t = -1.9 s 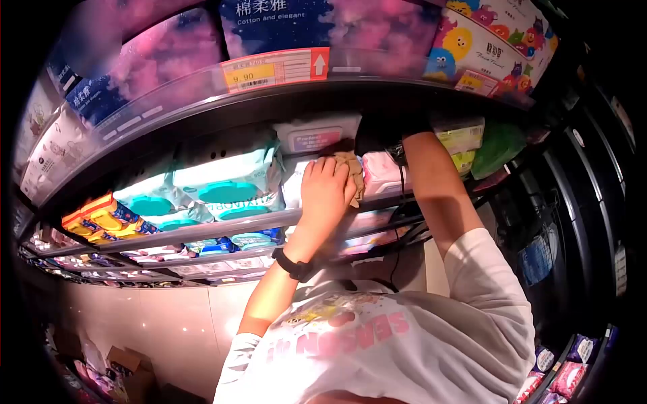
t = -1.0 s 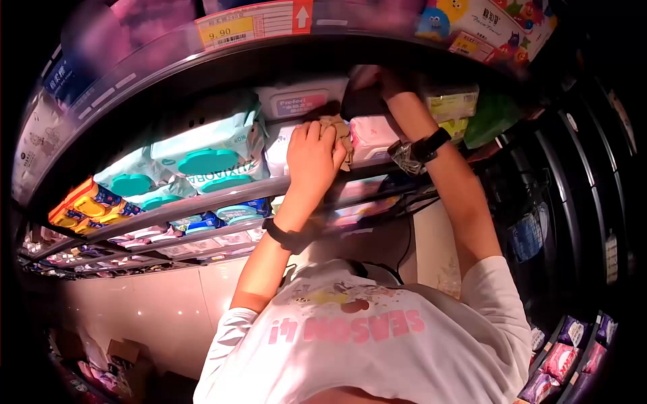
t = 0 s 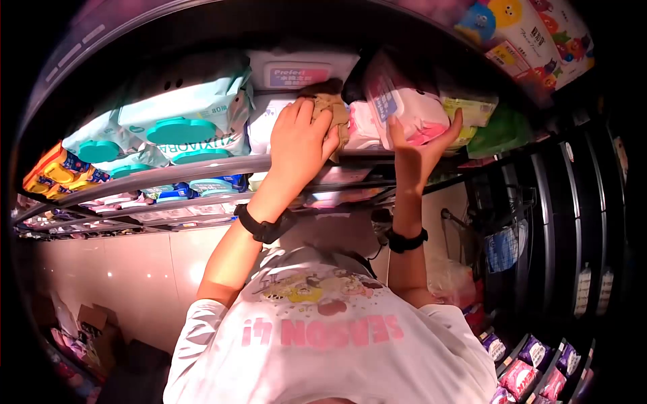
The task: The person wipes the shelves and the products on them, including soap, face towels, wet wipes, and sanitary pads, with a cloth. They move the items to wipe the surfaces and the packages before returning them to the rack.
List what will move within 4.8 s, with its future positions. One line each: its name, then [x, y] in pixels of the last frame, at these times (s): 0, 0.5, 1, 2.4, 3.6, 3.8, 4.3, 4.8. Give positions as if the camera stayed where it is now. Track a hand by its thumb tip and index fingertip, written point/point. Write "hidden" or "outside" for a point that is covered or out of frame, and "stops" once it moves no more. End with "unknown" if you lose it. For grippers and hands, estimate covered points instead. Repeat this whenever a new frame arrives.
brown cloth: [332, 116] [327, 115] [328, 115] [290, 126] stops
pink wet wipes pack: [404, 106] [399, 108] [397, 104] [372, 143] [394, 88] [398, 87] [402, 84] [394, 83]
left hand: [333, 126]/[327, 110] [330, 129]/[325, 113] [331, 131]/[326, 111] [393, 183]/[363, 104] [397, 94]/[400, 50] [401, 97]/[404, 53] [402, 98]/[419, 66] [412, 95]/[437, 66]
right hand: [394, 116]/[451, 109] [409, 131]/[452, 110] [412, 126]/[450, 103] [391, 185]/[390, 143] [453, 111]/[451, 87] [453, 112]/[455, 85] [448, 102]/[451, 86] [424, 108]/[430, 97]

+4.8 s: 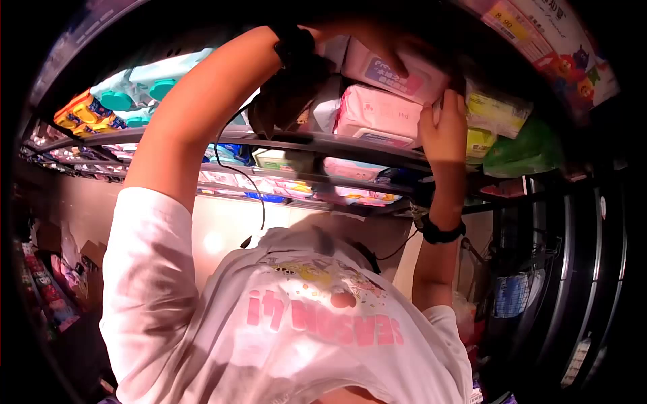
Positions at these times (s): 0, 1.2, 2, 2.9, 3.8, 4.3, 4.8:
brown cloth: [283, 105] [328, 89] [364, 119] [299, 137] [288, 104] [256, 125] [250, 144]
left hand: [403, 76]/[442, 50] [327, 107]/[336, 78] [349, 154]/[361, 138] [288, 171]/[287, 147] [197, 77]/[183, 54] [197, 78]/[182, 52] [227, 173]/[223, 144]
right hand: [428, 100]/[439, 89] [360, 156]/[376, 123] [340, 161]/[358, 128] [283, 170]/[290, 133] [286, 120]/[281, 85] [262, 143]/[242, 119] [246, 163]/[228, 144]

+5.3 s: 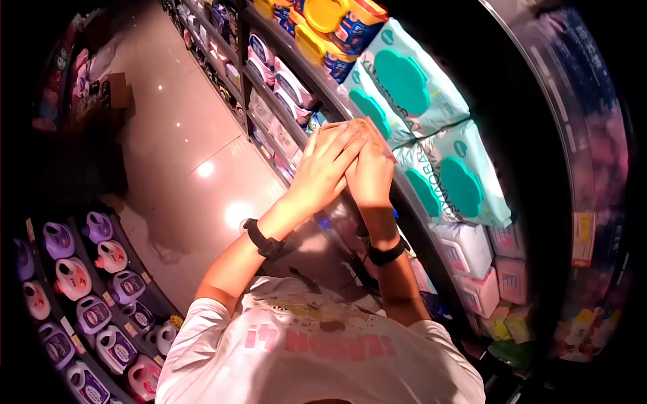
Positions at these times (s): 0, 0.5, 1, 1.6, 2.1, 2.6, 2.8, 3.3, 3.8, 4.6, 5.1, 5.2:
brown cloth: [356, 131] [320, 133] [338, 92] [294, 52] [235, 7] outside outside outside outside outside outside outside
left hand: [348, 167]/[363, 134] [310, 131]/[319, 123] [304, 88]/[312, 79] [273, 40]/[283, 33] [221, 12]/outside outside outside outside outside outside unknown
right hand: [354, 147]/[358, 132] [328, 128]/[329, 123] [334, 119]/[339, 105] [301, 79]/[311, 67] [238, 15]/[245, 6] [209, 9]/outside [219, 3]/outside outside outside unknown

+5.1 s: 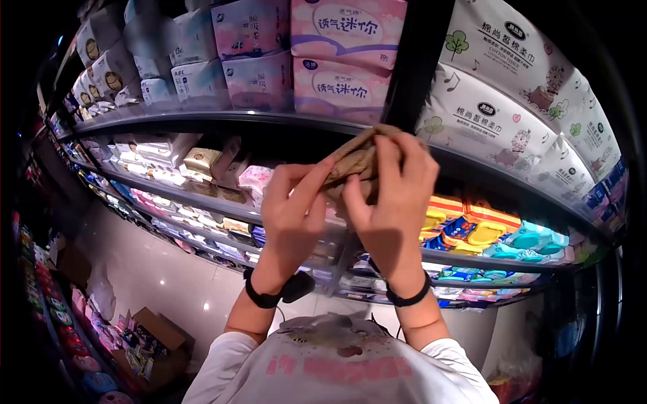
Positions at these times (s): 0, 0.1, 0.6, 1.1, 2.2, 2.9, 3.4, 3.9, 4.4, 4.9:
brown cloth: [362, 162] [330, 157] [326, 141] [294, 126] [362, 232] [341, 244] [386, 257] [424, 319] [496, 364] [512, 352]
left hand: [314, 187]/[327, 155] [289, 189]/[305, 155] [318, 170]/[317, 130] [298, 153]/[288, 116] [364, 239]/[374, 218] [359, 252]/[366, 235] [398, 262]/[408, 253] [423, 311]/[427, 296] [500, 357]/[503, 354] [517, 342]/[514, 344]
right hand: [356, 176]/[383, 136] [322, 172]/[342, 129] [333, 157]/[335, 124] [298, 150]/[303, 119] [373, 240]/[370, 226] [363, 254]/[361, 242] [399, 262]/[401, 255] [427, 314]/[426, 309] [493, 372]/[494, 363] [521, 353]/[519, 351]

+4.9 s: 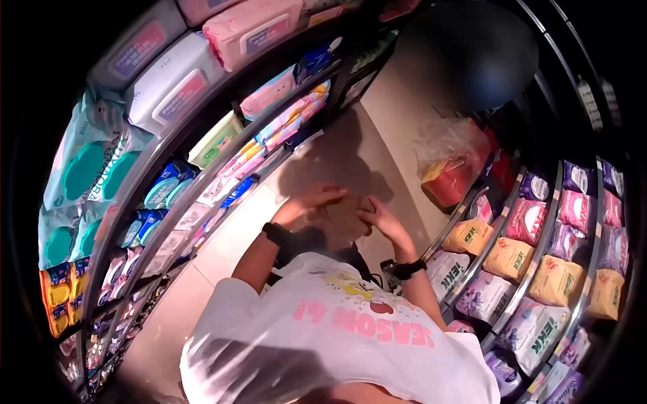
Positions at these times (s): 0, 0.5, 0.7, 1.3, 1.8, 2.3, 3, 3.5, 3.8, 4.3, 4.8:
brown cloth: [342, 214] [354, 148] [359, 145] [322, 143] [305, 135] [313, 129] [336, 101] [335, 103] [349, 79] [339, 101] [327, 127]
left hand: [341, 193]/[343, 192] [346, 144]/[344, 135] [347, 150]/[348, 144] [317, 146]/[315, 142] [304, 149]/[298, 141] [302, 153]/[290, 149] [344, 120]/[342, 108] [340, 117]/[334, 104] [353, 100]/[350, 87] [340, 119]/[339, 105] [320, 137]/[324, 127]
right hand: [359, 210]/[361, 198] [361, 146]/[352, 147] [360, 137]/[352, 139] [323, 135]/[319, 132] [307, 139]/[297, 136] [314, 131]/[307, 124] [330, 107]/[334, 94] [332, 111]/[330, 104] [345, 91]/[346, 81] [340, 109]/[337, 102] [332, 128]/[324, 126]

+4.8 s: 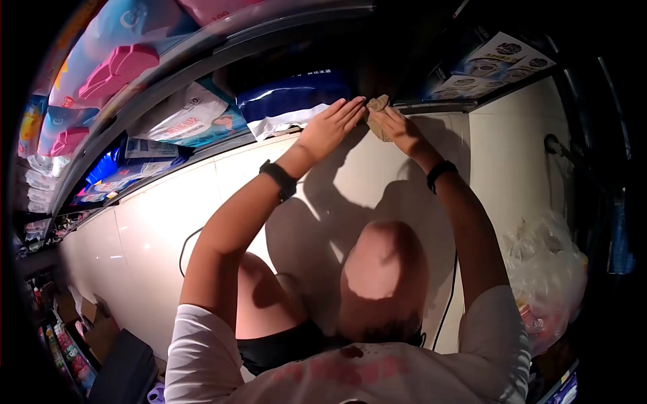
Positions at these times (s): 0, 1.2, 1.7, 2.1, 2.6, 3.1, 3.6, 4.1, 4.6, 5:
brown cloth: [379, 115] hidden [199, 120] [188, 99] [204, 112] [190, 124] [212, 89] [214, 81] [180, 127] [166, 149]
white and teal pad package: [190, 116] [190, 116] [190, 116] [188, 123] [191, 121] [186, 133] [195, 120] [194, 121] [173, 136] [154, 158]
left hand: [344, 128]/[366, 106] [280, 130]/[271, 89] [177, 137]/[160, 122] [153, 136]/[148, 134] [149, 138]/[153, 135] [149, 144]/[152, 135] [149, 145]/[153, 130] [151, 151]/[153, 126] [150, 161]/[145, 139] [104, 194]/[83, 180]
right hand: [388, 123]/[373, 107] [287, 63]/[310, 67] [214, 121]/[190, 103] [173, 108]/[197, 97] [204, 117]/[195, 95] [193, 127]/[179, 106] [199, 101]/[217, 89] [201, 85]/[214, 83] [184, 124]/[165, 111] [176, 148]/[146, 135]

